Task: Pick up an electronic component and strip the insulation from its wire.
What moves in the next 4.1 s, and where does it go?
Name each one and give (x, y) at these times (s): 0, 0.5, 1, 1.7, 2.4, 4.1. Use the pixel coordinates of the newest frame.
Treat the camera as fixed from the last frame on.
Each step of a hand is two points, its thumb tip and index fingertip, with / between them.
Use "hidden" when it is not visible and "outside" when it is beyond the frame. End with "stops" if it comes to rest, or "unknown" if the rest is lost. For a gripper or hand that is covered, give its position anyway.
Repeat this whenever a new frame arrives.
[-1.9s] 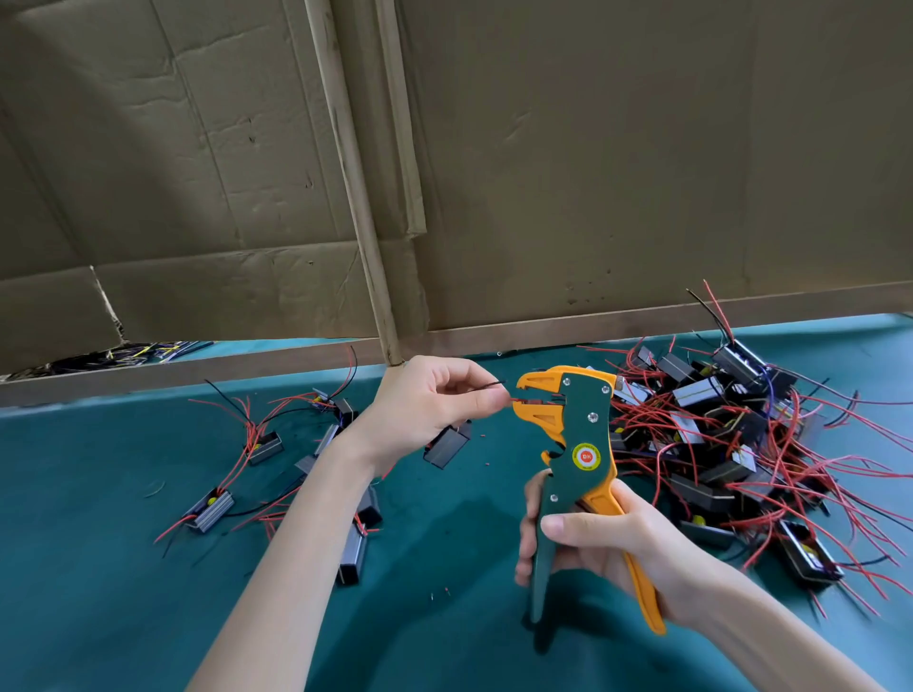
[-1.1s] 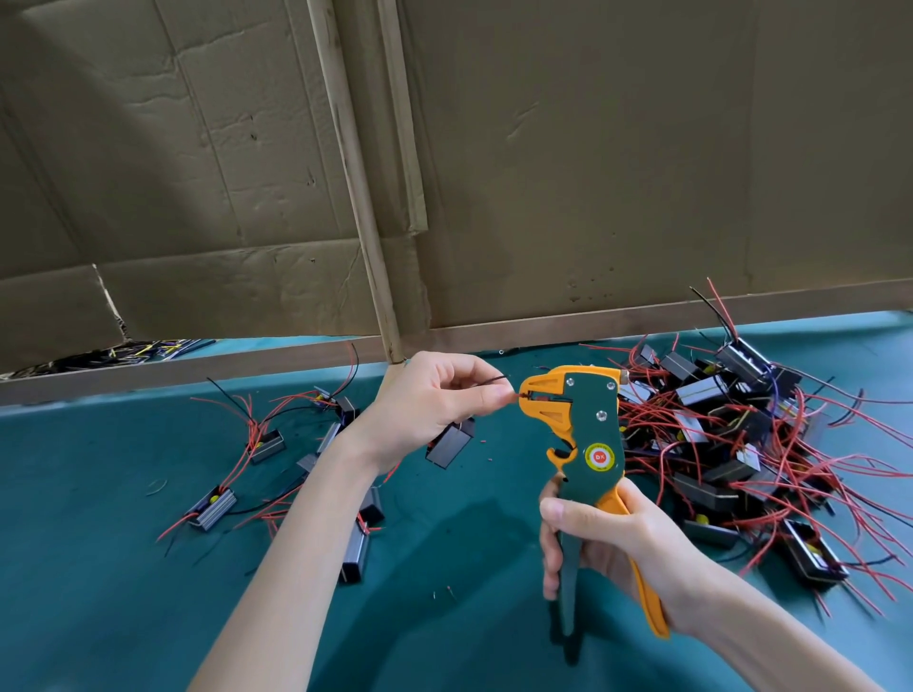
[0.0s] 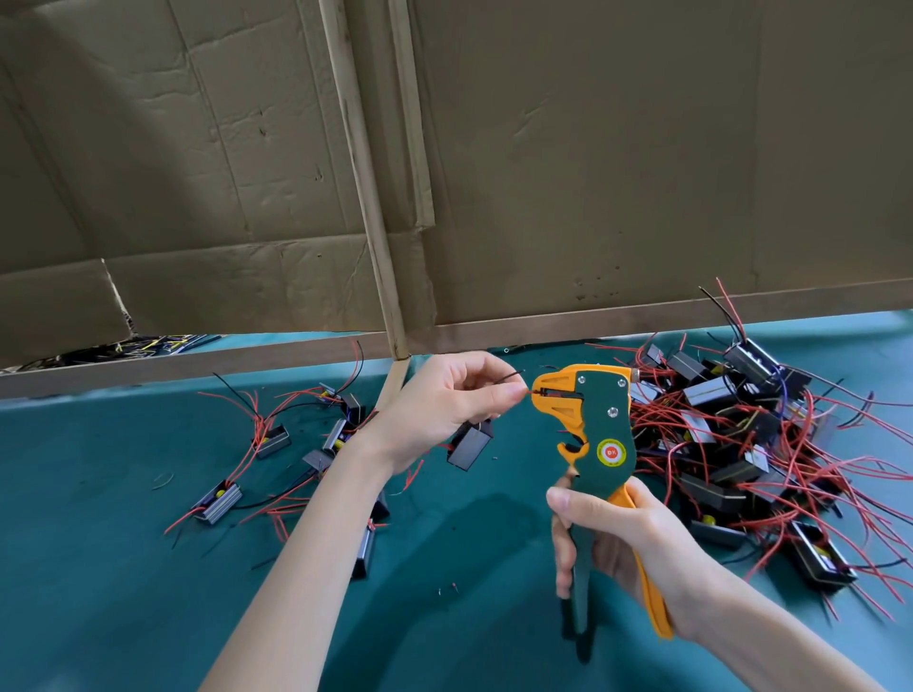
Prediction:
green and orange wire stripper: (609, 452) (622, 435) (607, 454) (603, 453) (603, 464) (605, 443)
black wired electronic module: (469, 447) (481, 434) (469, 438) (455, 441) (440, 438) hidden
left hand: (524, 389)/(519, 395) (515, 380)/(514, 390) (519, 381)/(520, 394) (523, 381)/(525, 395) (516, 394)/(519, 403) (568, 413)/(567, 399)
right hand: (547, 506)/(553, 518) (557, 494)/(544, 480) (547, 517)/(534, 500) (548, 519)/(535, 504) (540, 528)/(550, 527) (565, 501)/(539, 494)

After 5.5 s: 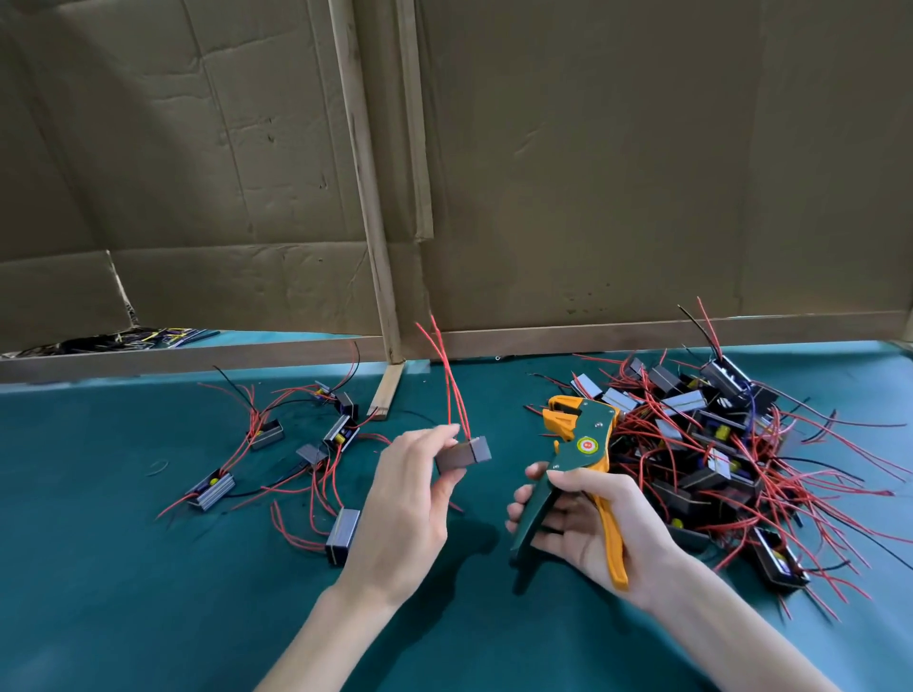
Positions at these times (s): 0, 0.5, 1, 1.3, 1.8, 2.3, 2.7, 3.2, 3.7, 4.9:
green and orange wire stripper: (586, 447) (587, 446) (585, 448) (584, 447) (583, 447) (575, 446) (547, 472) (554, 471) (574, 459) (592, 444)
black wired electronic module: (464, 455) (463, 493) (460, 493) (463, 491) (478, 503) (445, 513) (431, 498) (411, 477) (424, 439) (430, 455)
left hand: (455, 468)/(456, 426) (454, 492)/(454, 487) (449, 472)/(411, 431) (457, 470)/(418, 414) (473, 458)/(483, 468) (451, 433)/(447, 428) (452, 428)/(462, 431) (471, 428)/(476, 431) (501, 401)/(499, 411) (450, 358)/(452, 395)
right hand: (543, 487)/(519, 480) (543, 485)/(520, 480) (541, 486)/(520, 481) (540, 487)/(517, 482) (540, 489)/(517, 482) (530, 502)/(508, 491) (511, 542)/(492, 533) (515, 538)/(500, 529) (525, 517)/(515, 510) (528, 496)/(523, 495)

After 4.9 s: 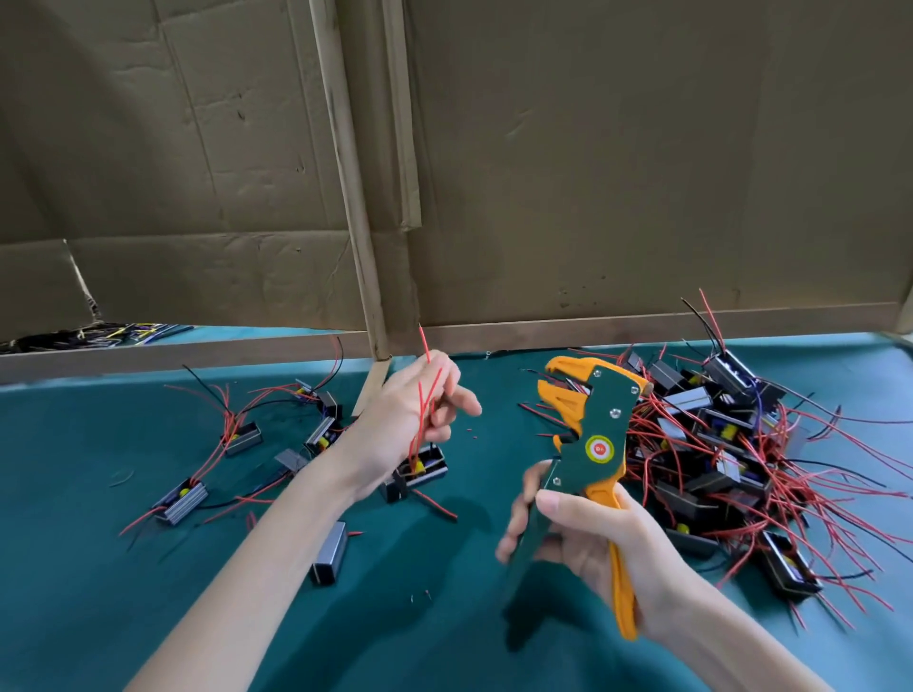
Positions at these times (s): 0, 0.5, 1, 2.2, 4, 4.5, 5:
green and orange wire stripper: (599, 451) (583, 455) (589, 450) (580, 467) (575, 447) (567, 457) (562, 455)
black wired electronic module: (422, 467) (500, 481) (408, 473) (416, 472) (427, 473) (680, 315) (789, 408)
left hand: (442, 356)/(445, 397) (467, 393)/(471, 364) (471, 385)/(471, 386) (497, 404)/(500, 403) (448, 393)/(455, 398) (661, 238)/(670, 234) (536, 390)/(555, 370)
right hand: (531, 510)/(524, 507) (522, 516)/(508, 507) (522, 531)/(513, 505) (521, 540)/(515, 519) (525, 502)/(512, 495) (525, 506)/(507, 505) (534, 489)/(504, 487)

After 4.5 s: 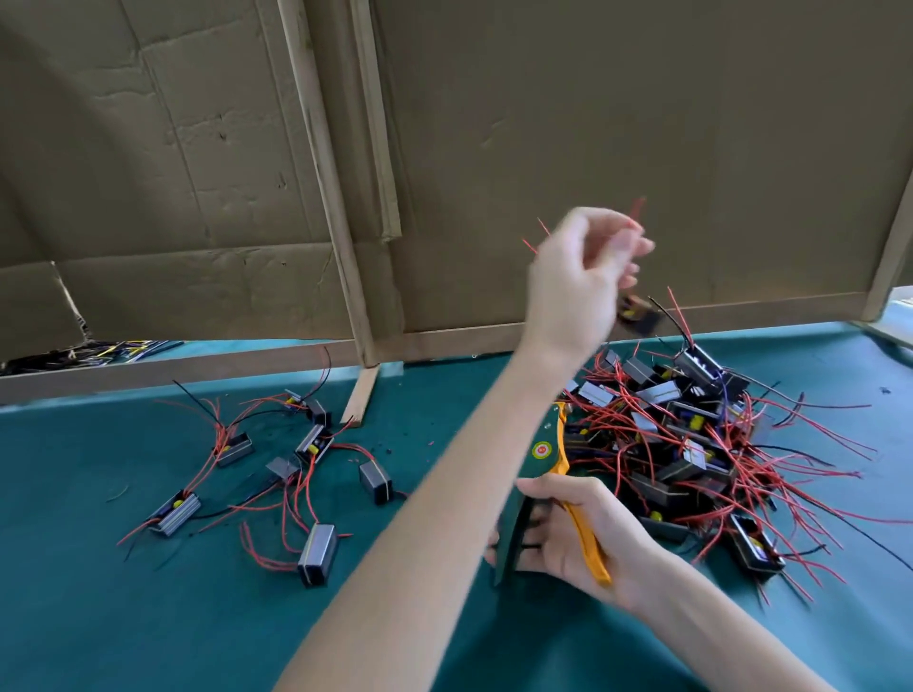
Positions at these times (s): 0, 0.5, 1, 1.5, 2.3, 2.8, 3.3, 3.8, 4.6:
green and orange wire stripper: (544, 452) (539, 451) (541, 445) (541, 446) (540, 442) (558, 435) (553, 456) (549, 464) (545, 477)
black wired electronic module: (638, 314) (745, 397) stops
black wired electronic module: (375, 481) (375, 481) (385, 474) (394, 469) (394, 413) (408, 434) (391, 427) (375, 439) (360, 447)
left hand: (618, 243)/(625, 239) (511, 390)/(529, 371) (417, 507)/(415, 498) (430, 451)/(421, 444) (416, 368)/(423, 351) (456, 393)/(461, 396) (462, 391)/(459, 399) (471, 404)/(474, 409) (461, 424)/(463, 429)
right hand: (505, 501)/(489, 502) (512, 484)/(486, 485) (528, 464)/(480, 468) (528, 461)/(479, 470) (531, 449)/(477, 458) (511, 485)/(490, 444) (496, 535)/(497, 504) (493, 542)/(494, 504) (488, 530)/(515, 538)

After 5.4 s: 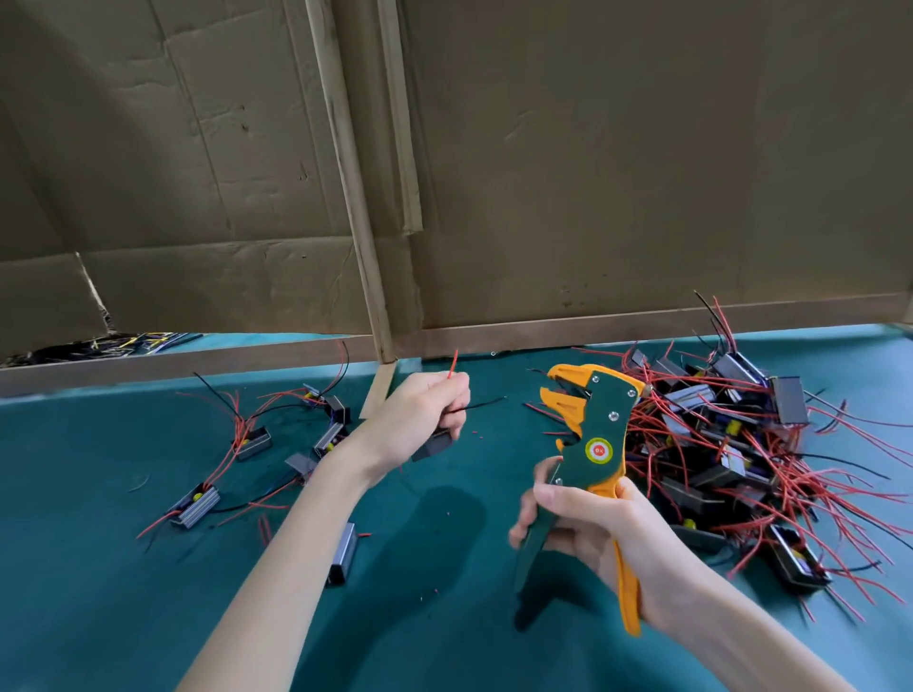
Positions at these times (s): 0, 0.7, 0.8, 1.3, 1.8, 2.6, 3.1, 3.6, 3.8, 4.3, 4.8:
green and orange wire stripper: (598, 452) (587, 459) (588, 461) (576, 476) (579, 483) (582, 460) (586, 460) (590, 460) (588, 460) (589, 461) (600, 455)
black wired electronic module: (432, 445) (451, 442) (444, 451) (436, 453) (431, 454) (428, 428) (734, 366) (720, 382) stops
black wired electronic module: (342, 554) (342, 554) (342, 554) (342, 554) (342, 554) (342, 554) (342, 554) (342, 554) (342, 554) (411, 566) (440, 535)
left hand: (468, 372)/(444, 404) (493, 390)/(512, 415) (492, 392)/(514, 418) (490, 412)/(509, 447) (491, 418)/(502, 452) (447, 373)/(469, 391) (692, 338)/(716, 334) (484, 416)/(478, 427) (345, 473)/(319, 495) (429, 509)/(426, 496) (416, 458)/(444, 462)
right hand: (529, 499)/(530, 497) (529, 519)/(525, 507) (528, 522)/(524, 507) (521, 544)/(521, 527) (516, 541)/(540, 554) (528, 512)/(521, 506) unknown

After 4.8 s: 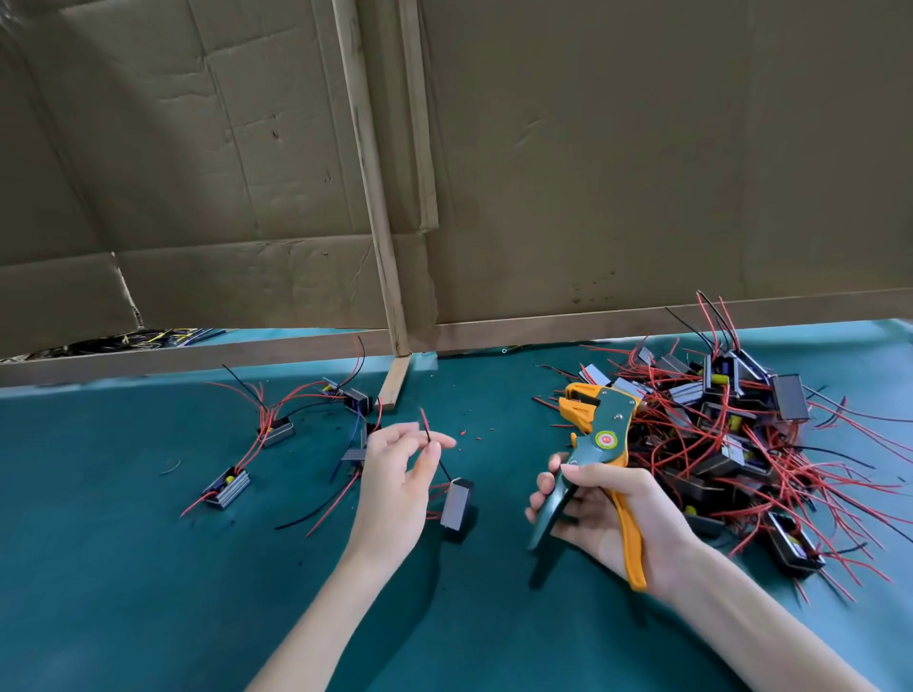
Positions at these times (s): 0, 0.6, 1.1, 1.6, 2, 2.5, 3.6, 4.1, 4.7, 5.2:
green and orange wire stripper: (605, 441) (592, 444) (562, 472) (561, 485) (561, 487) (559, 490) (584, 455) (561, 480) (559, 487) (562, 490)
black wired electronic module: (456, 505) (463, 486) hidden hidden hidden hidden hidden (429, 484) hidden hidden
left hand: (432, 443)/(458, 446) (433, 434)/(454, 435) (474, 438)/(483, 443) (471, 438)/(477, 446) (477, 438)/(479, 448) (475, 444)/(481, 454) (435, 417)/(458, 438) (457, 424)/(466, 417) (473, 440)/(476, 443) (475, 438)/(478, 445)
right hand: (556, 478)/(544, 470) (545, 498)/(533, 489) (521, 538)/(511, 531) (526, 556)/(514, 542) (525, 561)/(515, 546) (523, 562)/(516, 549) (530, 515)/(528, 509) (508, 546)/(510, 540) (510, 553)/(508, 547) (509, 546)/(525, 558)

